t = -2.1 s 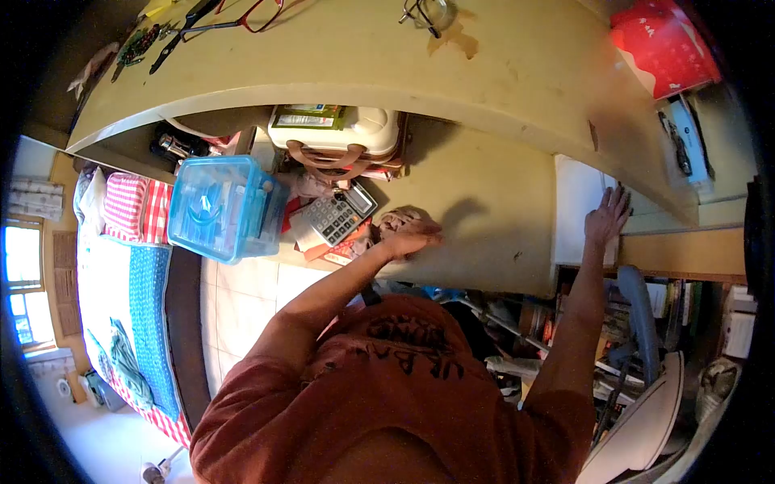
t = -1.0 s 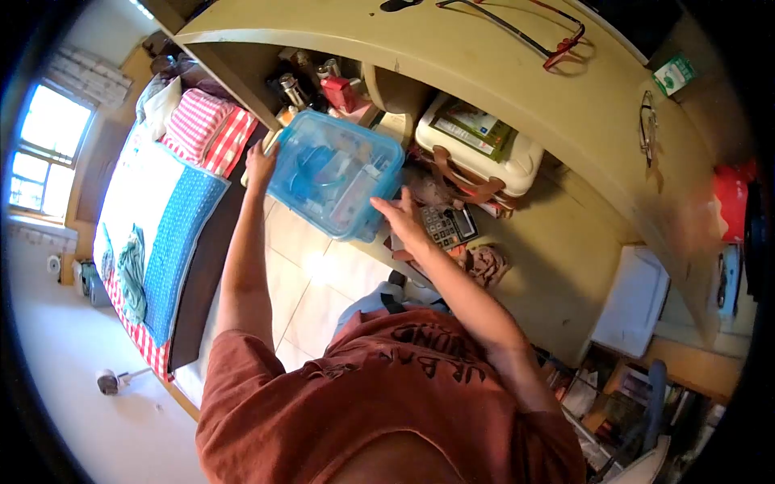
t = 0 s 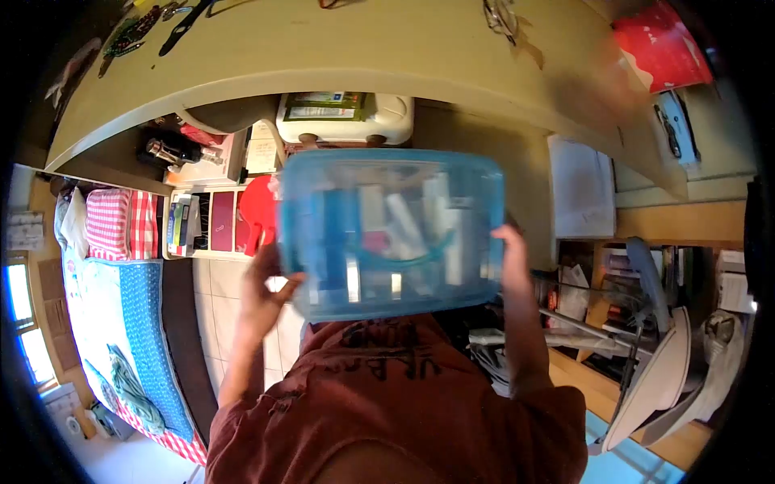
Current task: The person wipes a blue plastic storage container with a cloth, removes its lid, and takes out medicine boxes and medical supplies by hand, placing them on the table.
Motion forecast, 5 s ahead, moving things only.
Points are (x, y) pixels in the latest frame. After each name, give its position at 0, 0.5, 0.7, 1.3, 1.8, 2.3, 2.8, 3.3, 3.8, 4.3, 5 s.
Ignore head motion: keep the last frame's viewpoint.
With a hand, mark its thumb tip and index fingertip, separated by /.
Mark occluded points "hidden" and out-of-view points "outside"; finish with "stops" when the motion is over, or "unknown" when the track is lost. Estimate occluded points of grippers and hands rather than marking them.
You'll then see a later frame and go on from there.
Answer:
translucent blue plastic storage container with lid: (390, 234) (504, 202) (503, 199) (510, 196) (513, 199) (501, 199) (522, 203) (506, 201) stops
pinkish-beige wiping cloth: (408, 224) (408, 224) (408, 224) (408, 224) (408, 224) (411, 223) (488, 218) (478, 192) (489, 157) (481, 159) (466, 181)
left hand: (302, 277)/(284, 248) (445, 180)/(446, 161) (452, 169)/(454, 152) (469, 167)/(466, 140) (477, 165)/(479, 137) (397, 232)/(401, 209) (483, 229)/(489, 200) (448, 185)/(444, 166) stops
right hand: (493, 229)/(483, 221) (553, 239)/(547, 236) (544, 236)/(539, 232) (520, 204)/(551, 190) (530, 226)/(559, 225) (547, 232)/(569, 231) (489, 230)/(501, 199) (474, 211)/(480, 189) (483, 174)/(481, 160) (482, 161)/(480, 148) (469, 185)/(469, 172)

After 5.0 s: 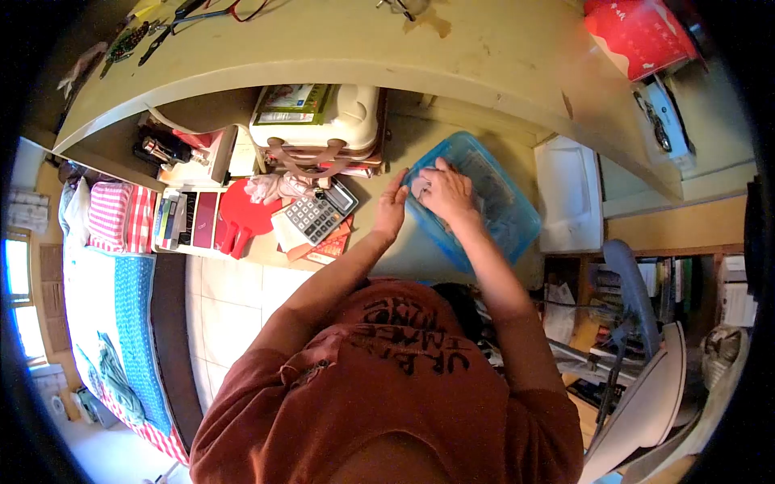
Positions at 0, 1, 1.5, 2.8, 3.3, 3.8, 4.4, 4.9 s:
translucent blue plastic storage container with lid: (472, 201) (472, 201) (475, 197) (478, 198) (476, 201) (465, 200) (462, 221) (421, 184)
pinkish-beige wiping cloth: (425, 184) (442, 153) (425, 168) (409, 174) (463, 190) (494, 161) stops
left hand: (406, 189)/(405, 172) (407, 189)/(403, 169) (416, 193)/(407, 172) (416, 206)/(410, 182) (420, 204)/(408, 168) (430, 199)/(432, 166) (400, 213)/(413, 179) (377, 230)/(388, 195)
right hand: (428, 189)/(429, 175) (442, 166)/(447, 146) (431, 182)/(424, 165) (418, 190)/(414, 162) (461, 208)/(456, 196) (483, 187)/(471, 165) (491, 378)/(472, 372) (436, 272)/(411, 254)

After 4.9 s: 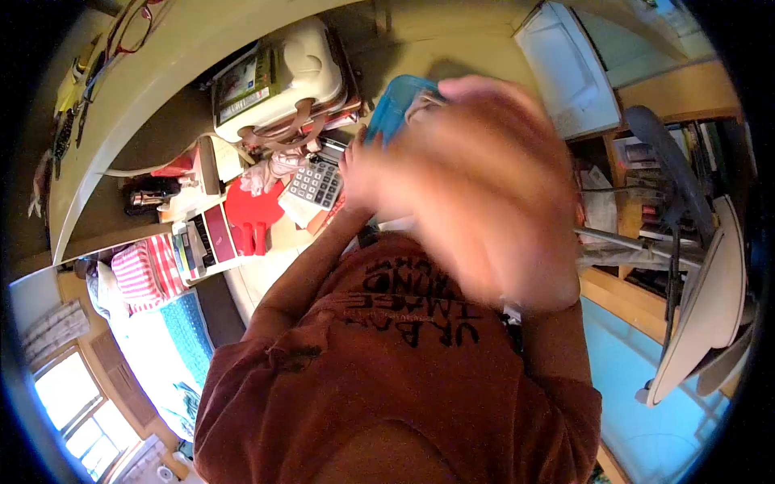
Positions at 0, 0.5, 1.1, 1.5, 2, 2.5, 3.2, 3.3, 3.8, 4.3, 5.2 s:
translucent blue plastic storage container with lid: (403, 106) (456, 149) (458, 153) (457, 152) (452, 154) (452, 154) (439, 147) (440, 148) (443, 148) (443, 147) hidden
pinkish-beige wiping cloth: (423, 105) (484, 137) (497, 141) (514, 153) (465, 235) (466, 224) (466, 208) (461, 208) (463, 165) (454, 160) (485, 204)
left hand: (380, 170)/(376, 132) (390, 151)/(372, 118) (391, 151)/(374, 117) (391, 149)/(374, 117) (391, 150)/(372, 118) (372, 137)/(372, 114) (371, 139)/(370, 117) (384, 158)/(368, 116) (383, 166)/(364, 124) (384, 167)/(364, 126) unknown
right hand: (423, 203)/(375, 191) (442, 141)/(441, 123) (441, 125)/(447, 111) (502, 154)/(519, 151) (472, 209)/(485, 212) (366, 186)/(376, 178) (462, 190)/(460, 182) (460, 183)/(461, 173) (428, 176)/(420, 161) (426, 152)/(413, 139) (458, 176)/(461, 165)

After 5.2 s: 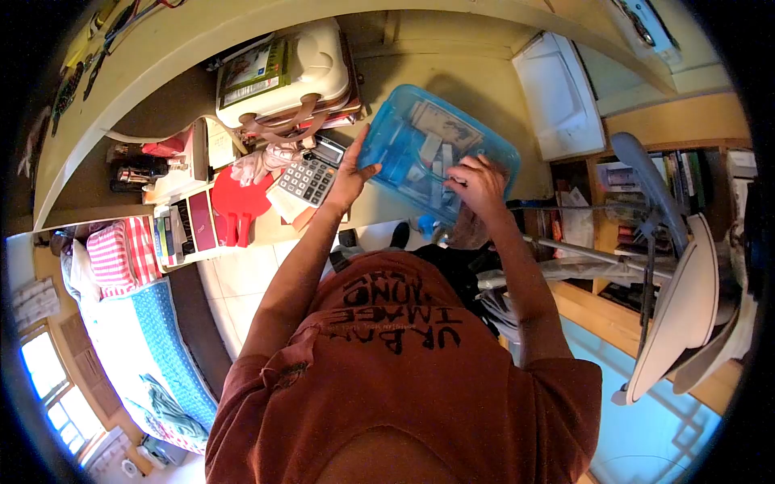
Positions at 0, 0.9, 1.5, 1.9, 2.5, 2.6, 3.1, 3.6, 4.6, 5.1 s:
pinkish-beige wiping cloth: (472, 213) (472, 207) (473, 209) (465, 174) (476, 193) (492, 186) (486, 214) (475, 219) (481, 219) (482, 215)
right hand: (450, 184)/(453, 175) (445, 183)/(450, 175) (460, 157)/(461, 142) (422, 174)/(416, 154) (467, 184)/(465, 176) (471, 188)/(472, 180) (495, 189)/(494, 173) (475, 195)/(469, 186) (484, 187)/(482, 179) (482, 179)/(486, 175)

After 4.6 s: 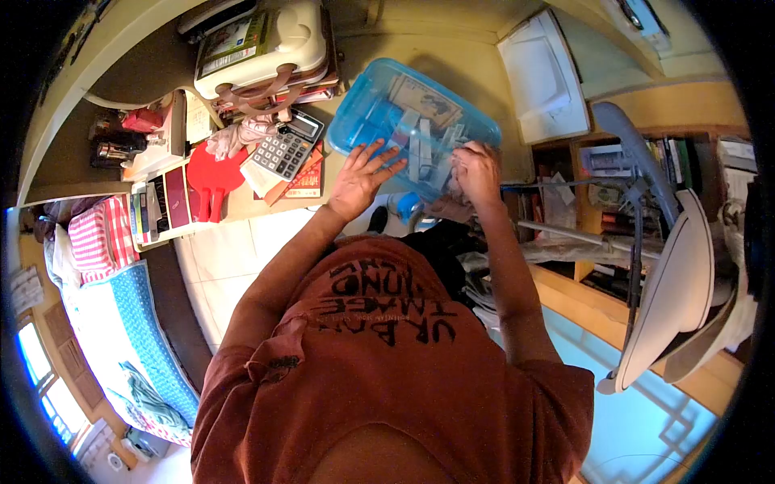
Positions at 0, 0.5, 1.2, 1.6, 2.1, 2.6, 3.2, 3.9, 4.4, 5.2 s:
pinkish-beige wiping cloth: (457, 194) (457, 190) (457, 191) (468, 187) (482, 192) (468, 191) (465, 191) (472, 176) (451, 215) (398, 198)
left hand: (376, 177)/(403, 162) (400, 159)/(414, 138) (426, 126)/(428, 116) (426, 127)/(430, 119) (423, 128)/(432, 119) (562, 365)/(606, 350) (546, 371)/(583, 363) (509, 261)/(532, 252) (392, 181)/(415, 158) (388, 170)/(410, 148)
right hand: (460, 160)/(458, 152) (458, 153)/(462, 149) (458, 169)/(457, 155) (457, 163)/(454, 154) (501, 153)/(501, 150) (476, 165)/(481, 156) (482, 160)/(488, 153) (496, 142)/(499, 130) (473, 191)/(476, 191) (404, 177)/(412, 179)

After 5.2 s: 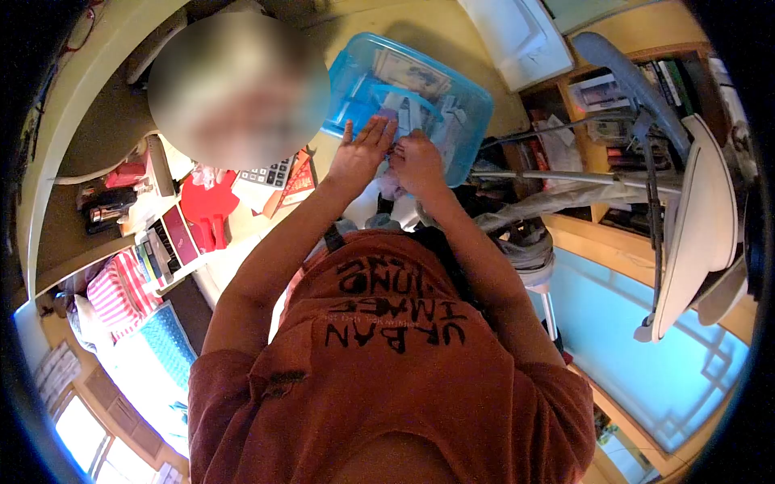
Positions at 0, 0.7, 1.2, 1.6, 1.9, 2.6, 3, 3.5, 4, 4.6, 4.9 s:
translucent blue plastic storage container with lid: (407, 108) (403, 108) (402, 107) (395, 109) stops
pinkish-beige wiping cloth: (392, 179) (480, 166) (482, 120) (445, 83) (443, 90) (420, 72) (424, 69) (366, 61) (357, 62) (422, 70) (461, 102)
right hand: (393, 157)/(402, 157) (474, 129)/(477, 122) (482, 95)/(483, 92) (439, 69)/(443, 64) (437, 74)/(437, 64) (414, 73)/(414, 65) (415, 71)/(413, 64) (358, 56)/(349, 48) (365, 75)/(350, 65) (418, 76)/(422, 67) (466, 91)/(471, 90)

